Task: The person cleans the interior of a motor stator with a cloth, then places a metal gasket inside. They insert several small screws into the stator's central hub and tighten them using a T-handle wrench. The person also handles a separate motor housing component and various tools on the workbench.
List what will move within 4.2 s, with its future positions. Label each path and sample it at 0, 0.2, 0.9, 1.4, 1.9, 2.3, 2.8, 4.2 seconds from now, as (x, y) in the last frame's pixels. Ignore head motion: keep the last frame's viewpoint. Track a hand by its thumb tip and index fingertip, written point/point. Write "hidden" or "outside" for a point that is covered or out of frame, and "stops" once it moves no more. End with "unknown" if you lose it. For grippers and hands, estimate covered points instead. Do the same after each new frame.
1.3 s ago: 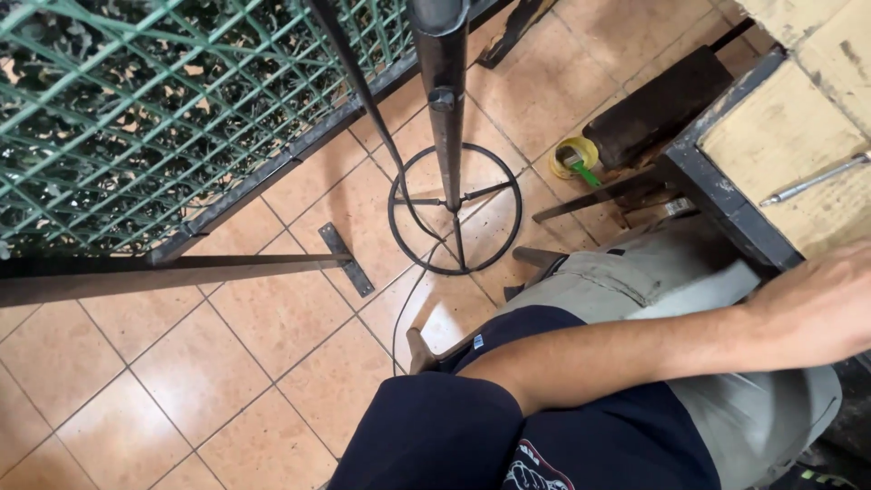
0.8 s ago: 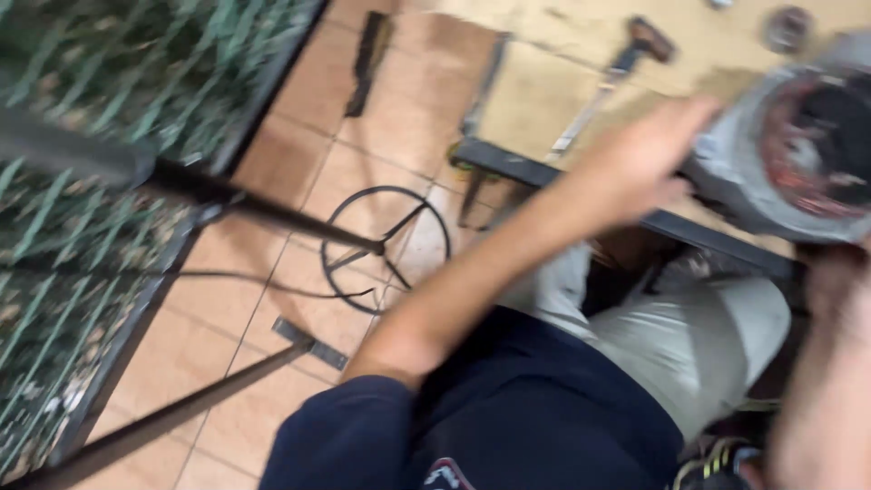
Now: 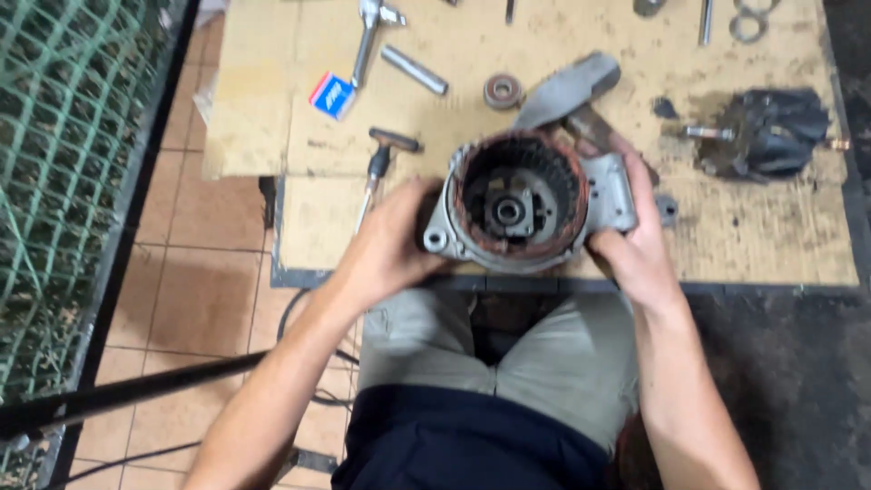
motor stator housing with copper windings: (521, 201) (525, 207) (507, 227) (518, 199) (518, 199) (518, 199) (518, 199) hidden
left hand: (458, 264)/(450, 179) (460, 271)/(447, 185) (444, 223)/(455, 152) (421, 72)/(446, 44) outside outside outside outside
right hand: (586, 233)/(612, 133) (581, 242)/(612, 146) (587, 255)/(593, 243) outside outside outside outside outside

